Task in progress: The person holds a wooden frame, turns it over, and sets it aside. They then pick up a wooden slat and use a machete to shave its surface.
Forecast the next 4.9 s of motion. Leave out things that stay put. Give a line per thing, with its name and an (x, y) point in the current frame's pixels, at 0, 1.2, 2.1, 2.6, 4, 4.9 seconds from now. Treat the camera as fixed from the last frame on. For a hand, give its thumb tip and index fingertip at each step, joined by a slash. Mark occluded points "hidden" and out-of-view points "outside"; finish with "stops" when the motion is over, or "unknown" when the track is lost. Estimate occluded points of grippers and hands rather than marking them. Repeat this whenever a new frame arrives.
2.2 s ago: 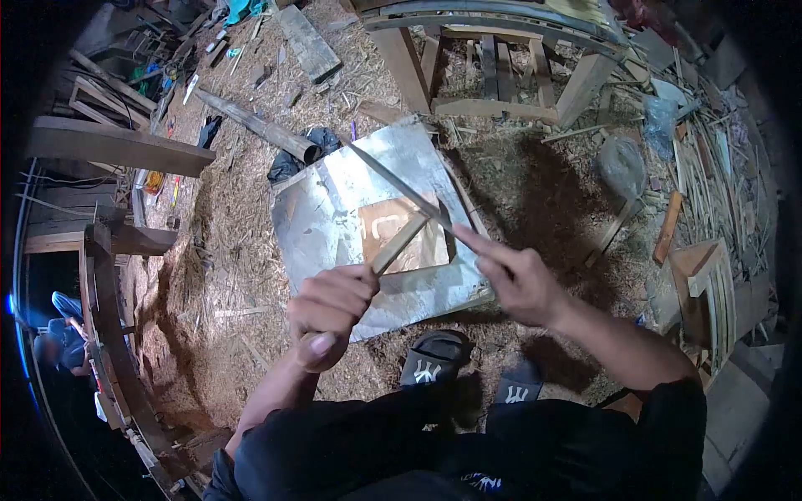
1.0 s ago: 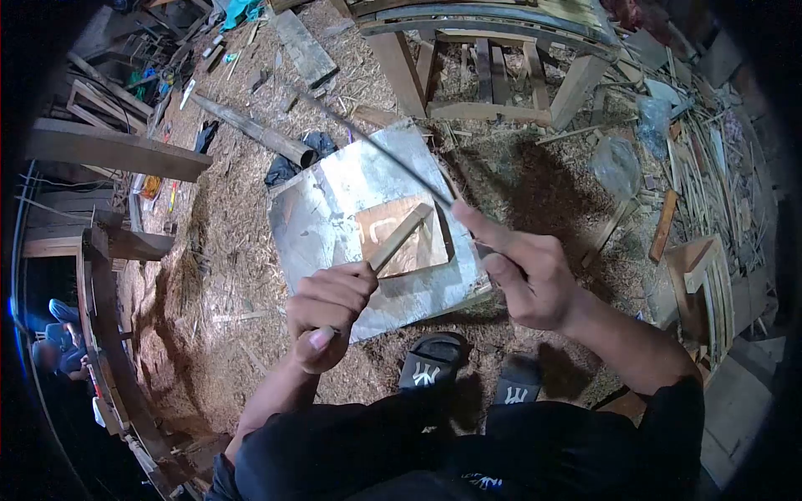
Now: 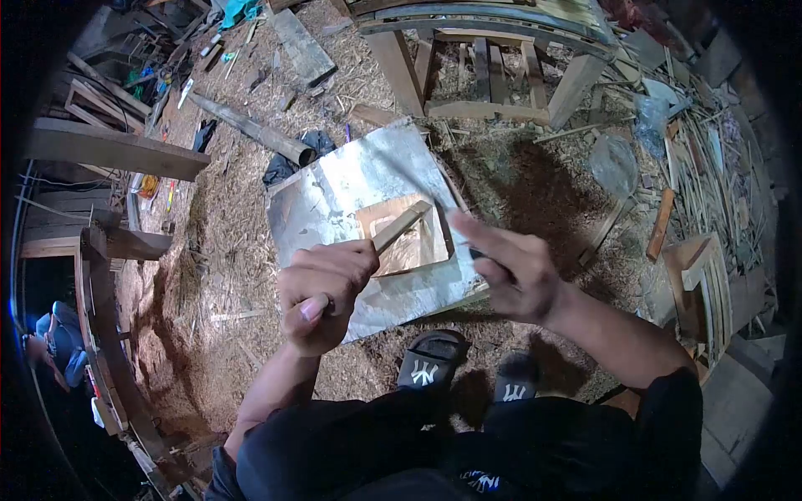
machete with black handle: (424, 189) (422, 132) (422, 219) (417, 203) (425, 156) (416, 187)
right hand: (473, 252)/(454, 211) (493, 230)/(473, 170) (468, 262)/(444, 228) (474, 254)/(451, 218) (509, 263)/(486, 198) (487, 252)/(457, 209)

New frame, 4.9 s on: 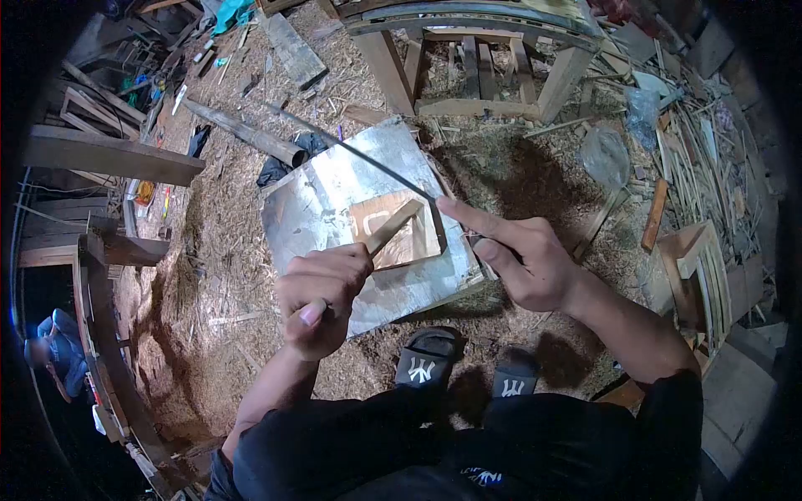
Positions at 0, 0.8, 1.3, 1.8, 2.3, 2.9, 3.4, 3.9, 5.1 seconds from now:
machete with black handle: (401, 179) (413, 193) (408, 168) (415, 207) (437, 173) (421, 207) (453, 203) stops
thin wooden slat: (371, 245) (372, 243) (371, 244) (370, 246) (368, 248) (367, 251) (376, 266) (395, 283) (358, 255)
right hand: (474, 241)/(443, 200) (472, 237)/(446, 206) (488, 251)/(468, 202) (475, 256)/(454, 229) (492, 260)/(468, 213) (475, 257)/(457, 224) (501, 207)/(503, 250) (500, 206)/(497, 243) (504, 205)/(500, 243)

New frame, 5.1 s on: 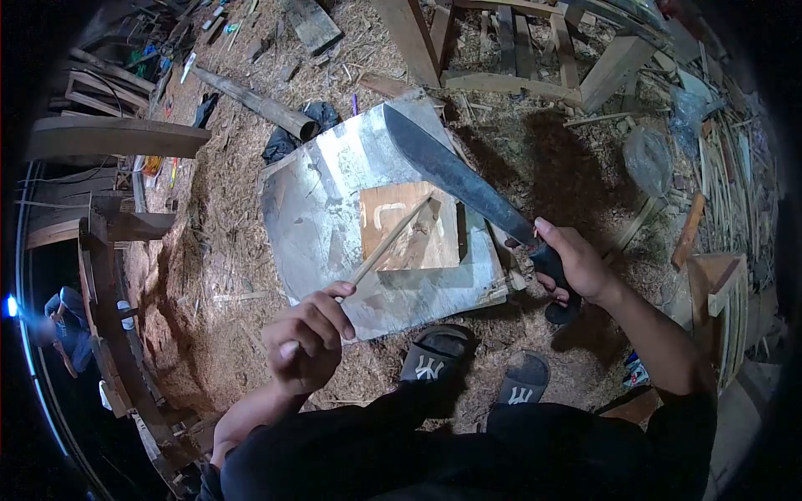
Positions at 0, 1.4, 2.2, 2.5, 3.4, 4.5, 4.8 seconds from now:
machete with black handle: (480, 198) (412, 219) (423, 223) (427, 216) (413, 229) (419, 203) (418, 199)
thin wooden slat: (363, 271) (396, 294) (402, 293) (404, 293) (412, 291) stops
left hand: (288, 342)/(316, 356) (388, 394)/(374, 380) (391, 391)/(379, 379) (395, 393)/(385, 377) (390, 388)/(393, 367) (396, 392)/(390, 370) (398, 393)/(391, 370)
right hand: (543, 215)/(533, 257) (495, 272)/(471, 232) (498, 273)/(472, 246) (501, 272)/(474, 242) (499, 276)/(469, 247) (494, 248)/(464, 219) (491, 254)/(464, 224)

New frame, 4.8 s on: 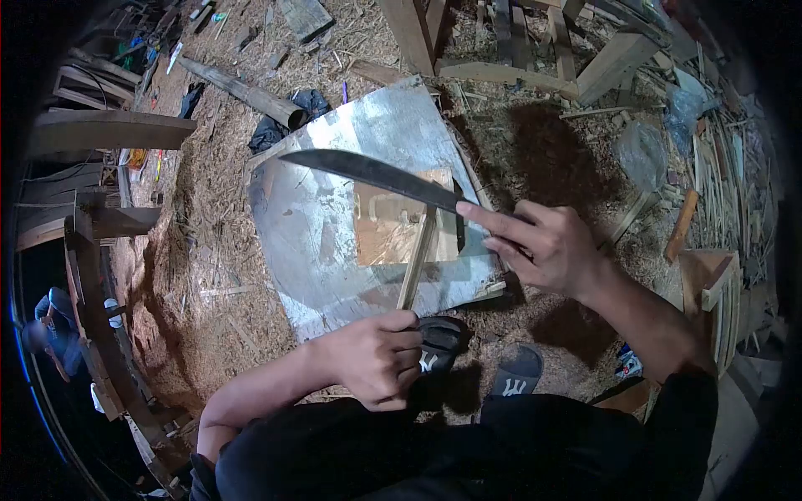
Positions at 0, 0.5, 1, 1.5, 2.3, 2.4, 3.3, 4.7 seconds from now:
machete with black handle: (416, 189) (436, 174) (404, 226) (406, 213) (403, 214) (404, 211) (419, 202) (432, 196)
thin wooden slat: (410, 283) (378, 286) (366, 290) (373, 289) (375, 284) (375, 284) (384, 290) (387, 293)
left hand: (396, 390)/(389, 367) (352, 392)/(354, 374) (304, 380)/(334, 373) (314, 384)/(343, 377) (274, 391)/(342, 374) (277, 395)/(343, 375) (320, 409)/(360, 378) (353, 391)/(365, 377)
right hand: (492, 247)/(465, 216) (509, 234)/(491, 189) (487, 278)/(461, 244) (487, 269)/(463, 227) (484, 270)/(461, 233) (486, 266)/(463, 229) (494, 258)/(469, 222) (505, 252)/(482, 214)

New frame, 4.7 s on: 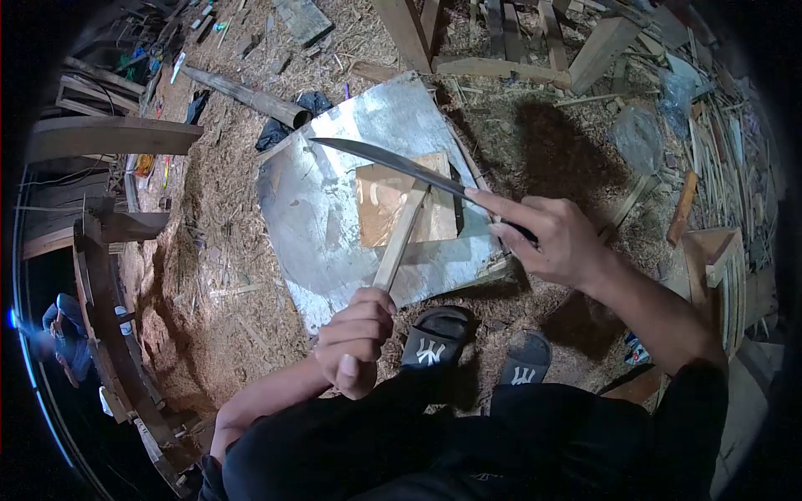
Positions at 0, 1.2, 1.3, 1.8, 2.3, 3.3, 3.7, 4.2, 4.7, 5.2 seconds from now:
machete with black handle: (430, 177) (416, 192) (410, 213) (415, 219) (533, 161) hidden hidden (539, 185) (539, 185) hidden
thin wooden slat: (388, 267) (402, 269) (402, 271) (405, 273) (408, 262) (400, 224) (528, 154) (466, 101) (443, 59) (471, 37)
left hand: (356, 362)/(369, 354) (405, 362)/(392, 357) (407, 363)/(389, 357) (411, 363)/(398, 360) (430, 361)/(413, 351) (410, 329)/(386, 320) (328, 244)/(333, 245) (296, 204)/(311, 211) (279, 184)/(292, 186) (286, 185)/(297, 188)
right hand: (503, 227)/(478, 191) (495, 237)/(467, 205) (492, 255)/(462, 225) (504, 253)/(469, 228) (562, 194)/(565, 167) (417, 138)/(426, 137) (451, 41)/(451, 48) (492, 27)/(493, 35) (522, 62)/(515, 63) (431, 118)/(426, 112)

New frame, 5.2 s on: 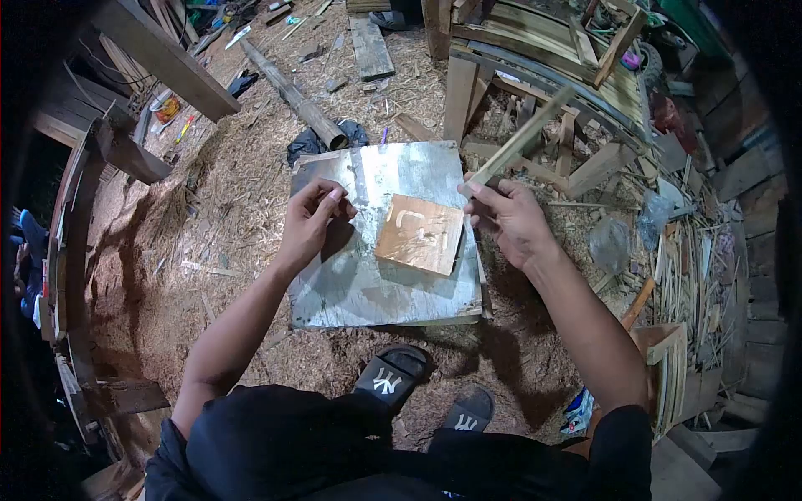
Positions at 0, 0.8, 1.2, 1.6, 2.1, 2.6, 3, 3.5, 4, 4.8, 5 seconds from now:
machete with black handle: hidden hidden hidden hidden hidden hidden hidden hidden (523, 260) (518, 250) (521, 232)
thin wooden slat: (519, 138) (514, 183) (494, 190) (493, 187) (469, 188) (421, 183) (402, 178) (385, 200) (376, 200) (394, 205) (399, 212)
left hand: (338, 188)/(344, 195) (352, 190)/(358, 197) (399, 189)/(401, 189) (409, 196)/(408, 198) (389, 188)/(389, 191) (343, 182)/(346, 190) (311, 170)/(332, 158) (274, 153)/(288, 151) (253, 166)/(295, 186) (259, 151)/(322, 198) (254, 172)/(328, 213)
right hand: (473, 183)/(467, 178) (454, 186)/(450, 194) (434, 195)/(430, 205) (430, 197)/(425, 207) (462, 181)/(454, 195) (498, 173)/(489, 187) (482, 182)/(474, 194) (497, 192)/(481, 220) (559, 260)/(558, 271) (528, 285)/(542, 291) (518, 277)/(529, 292)

